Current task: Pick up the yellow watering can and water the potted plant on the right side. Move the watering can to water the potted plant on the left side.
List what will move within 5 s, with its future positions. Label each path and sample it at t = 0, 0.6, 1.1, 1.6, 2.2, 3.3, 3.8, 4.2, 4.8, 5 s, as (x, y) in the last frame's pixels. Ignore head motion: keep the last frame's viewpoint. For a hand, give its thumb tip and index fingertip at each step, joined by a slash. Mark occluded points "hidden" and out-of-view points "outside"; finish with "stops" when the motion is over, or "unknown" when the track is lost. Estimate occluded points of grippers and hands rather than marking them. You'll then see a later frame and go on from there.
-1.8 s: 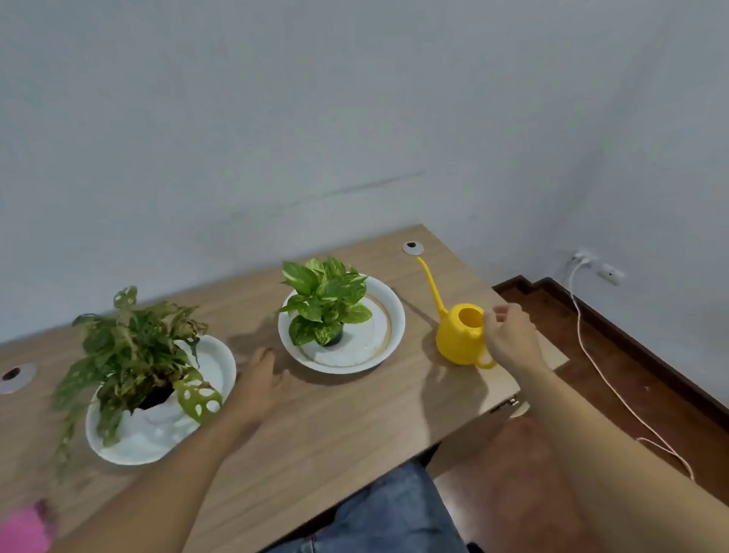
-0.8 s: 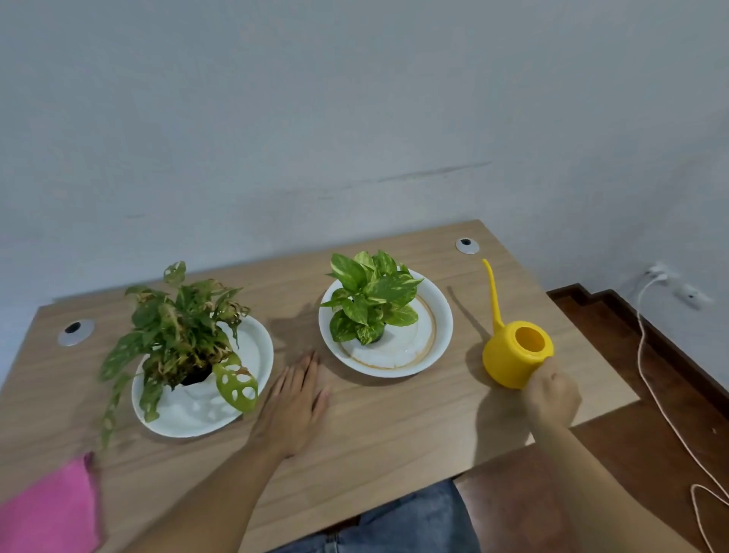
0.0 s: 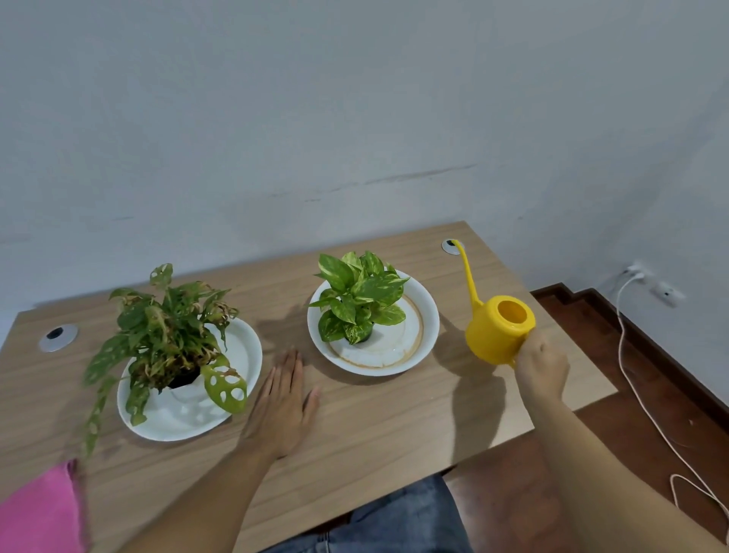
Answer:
yellow watering can: (499, 330) (485, 261) (481, 262) (481, 273) (517, 274) (526, 281) (537, 272) (488, 258) (365, 241) (327, 243)
left hand: (314, 388)/(295, 355) (312, 388)/(292, 353) (308, 399)/(287, 363) (301, 416)/(277, 379) (301, 416)/(277, 378) (301, 416)/(278, 377) (300, 417)/(278, 379) (282, 438)/(265, 397) (240, 479)/(232, 427) (240, 478)/(233, 427)
right hand: (537, 335)/(522, 357) (532, 237)/(530, 272) (519, 222)/(531, 258) (516, 231)/(535, 265) (549, 231)/(575, 262) (561, 236)/(585, 270) (578, 229)/(596, 267) (527, 214)/(538, 253) (390, 189)/(408, 226) (345, 189)/(371, 222)

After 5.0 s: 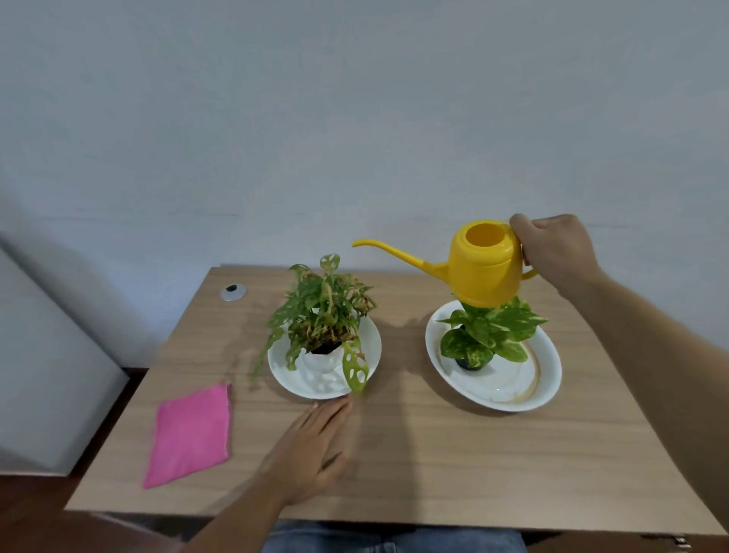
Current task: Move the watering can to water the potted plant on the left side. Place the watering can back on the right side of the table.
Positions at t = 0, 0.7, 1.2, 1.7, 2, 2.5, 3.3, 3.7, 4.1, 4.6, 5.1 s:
yellow watering can: (484, 265) (473, 284) (502, 276) (474, 276) (506, 291) (581, 310) (627, 405) (633, 439) stops
left hand: (347, 449)/(350, 403) (343, 448)/(343, 405) (341, 447)/(342, 406) (341, 445)/(342, 405) (341, 448)/(341, 407) (363, 443)/(363, 406) (430, 433)/(425, 388) (440, 433)/(434, 390) (440, 434)/(434, 391) (439, 433)/(433, 388) (396, 430)/(392, 388)
right hand: (519, 221)/(532, 255) (496, 241)/(525, 266) (532, 235)/(555, 266) (500, 235)/(519, 264) (540, 249)/(556, 284) (641, 291)/(643, 321) (689, 414)/(672, 422) (698, 465)/(670, 477) (693, 467)/(660, 481) (674, 436)/(677, 432) (511, 396)/(507, 387)

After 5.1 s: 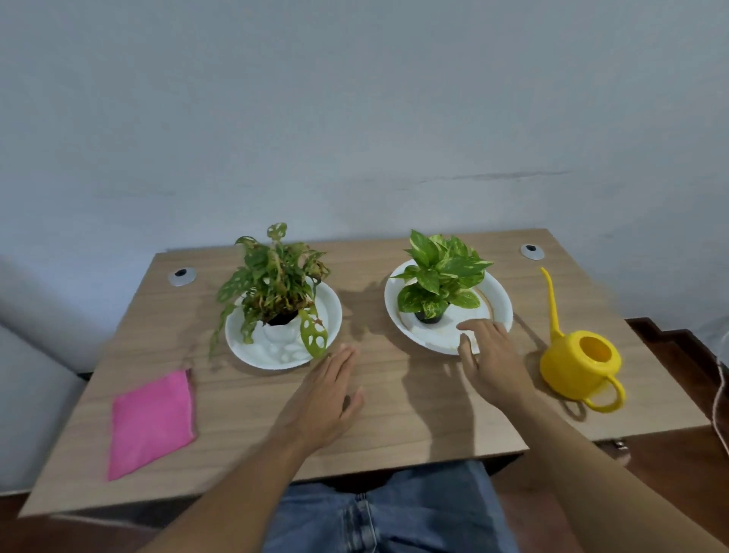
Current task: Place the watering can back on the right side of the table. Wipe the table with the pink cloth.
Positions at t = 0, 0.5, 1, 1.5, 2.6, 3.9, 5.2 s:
pink cloth: (151, 421) (151, 421) (151, 421) (151, 421) (215, 400) (325, 380) (350, 337)
left hand: (360, 386)/(353, 348) (256, 397)/(252, 366) (224, 381)/(215, 354) (125, 419)/(116, 393) (152, 397)/(145, 371) (257, 384)/(226, 356) (306, 390)/(305, 358)
right hand: (465, 339)/(462, 331) (348, 349)/(355, 335) (331, 343)/(334, 347) (195, 402)/(194, 396) (187, 411)/(194, 374) (303, 381)/(309, 350) (330, 337)/(338, 310)

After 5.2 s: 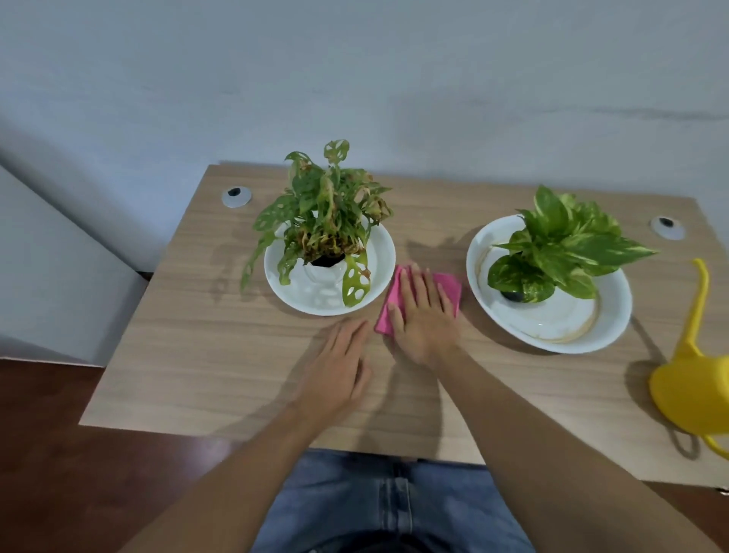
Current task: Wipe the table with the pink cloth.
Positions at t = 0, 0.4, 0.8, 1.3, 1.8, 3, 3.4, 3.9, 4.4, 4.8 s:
pink cloth: (419, 302) (460, 349) (432, 281) (480, 359) (425, 292) (534, 394) (455, 362) (595, 403) (540, 398) (460, 341)
left hand: (365, 359)/(367, 321) (390, 338)/(385, 300) stops
right hand: (397, 299)/(409, 269) (436, 351)/(441, 310) (409, 281)/(417, 251) (457, 361)/(459, 318) (401, 292)/(408, 258) (508, 389)/(515, 349) (430, 362)/(438, 322) (564, 395)/(576, 356) (512, 396)/(519, 353) (438, 341)/(441, 304)

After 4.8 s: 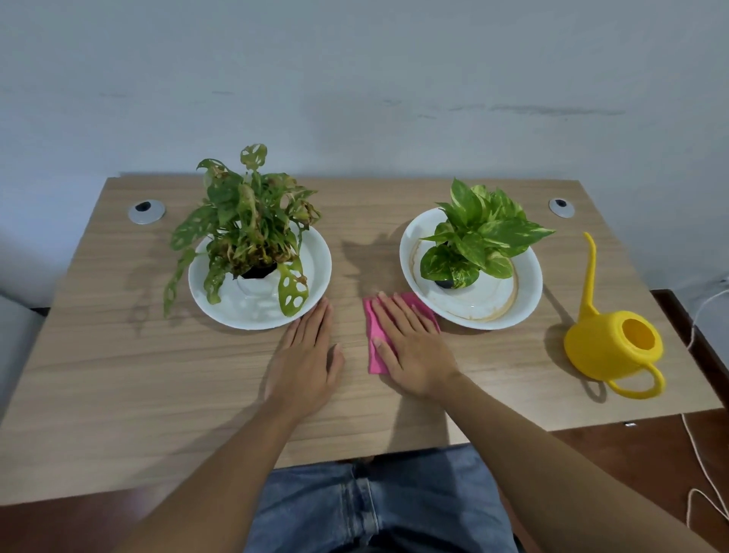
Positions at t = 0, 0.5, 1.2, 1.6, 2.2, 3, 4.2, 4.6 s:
pink cloth: (402, 333) (369, 272) (381, 319) (362, 274) (430, 353) (347, 331) (252, 380) (181, 360)
left hand: (336, 344)/(325, 305) (336, 342)/(325, 301) (334, 342)/(324, 302) (336, 341)/(325, 300) (335, 343)/(323, 304) (305, 362)/(303, 320) (149, 366)/(142, 326) (127, 364)/(129, 327)
right hand: (381, 336)/(380, 300) (347, 275)/(352, 243) (357, 323)/(359, 287) (338, 276)/(341, 244) (408, 358)/(406, 315) (320, 336)/(325, 299) (226, 395)/(217, 350) (151, 379)/(144, 339)

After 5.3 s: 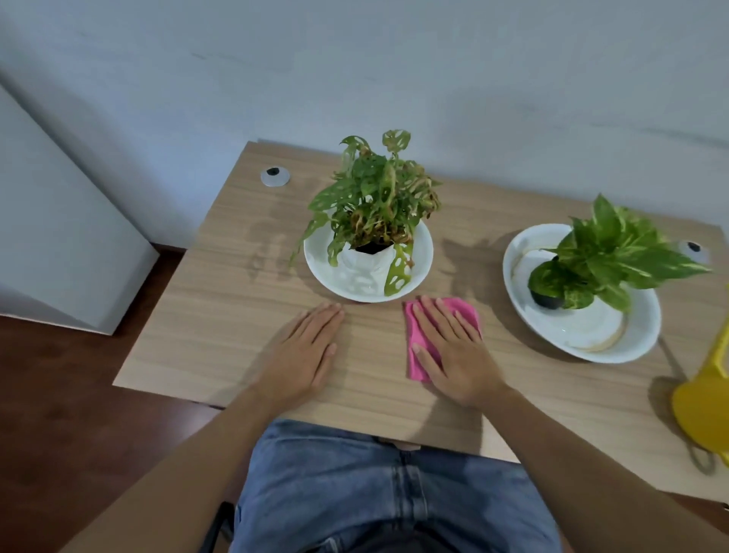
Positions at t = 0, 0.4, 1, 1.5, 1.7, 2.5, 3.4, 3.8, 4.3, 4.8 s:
pink cloth: (443, 339) (463, 312) (586, 404) (543, 394) (493, 362) (413, 343) (288, 321) stops
left hand: (331, 342)/(337, 309) (389, 344)/(393, 308) (421, 342)/(423, 304) (423, 342)/(424, 303) (422, 341)/(424, 303) (258, 319)/(257, 281) (240, 308)/(247, 279) (283, 318)/(282, 288) (383, 351)/(390, 321) (442, 320)/(435, 283)
right hand: (418, 343)/(421, 303) (439, 311)/(447, 277) (559, 398)/(564, 359) (518, 394)/(524, 350) (469, 363)/(474, 324) (388, 348)/(393, 310) (258, 328)/(271, 287) (319, 362)/(323, 321) (428, 352)/(433, 317) (460, 324)/(468, 292)

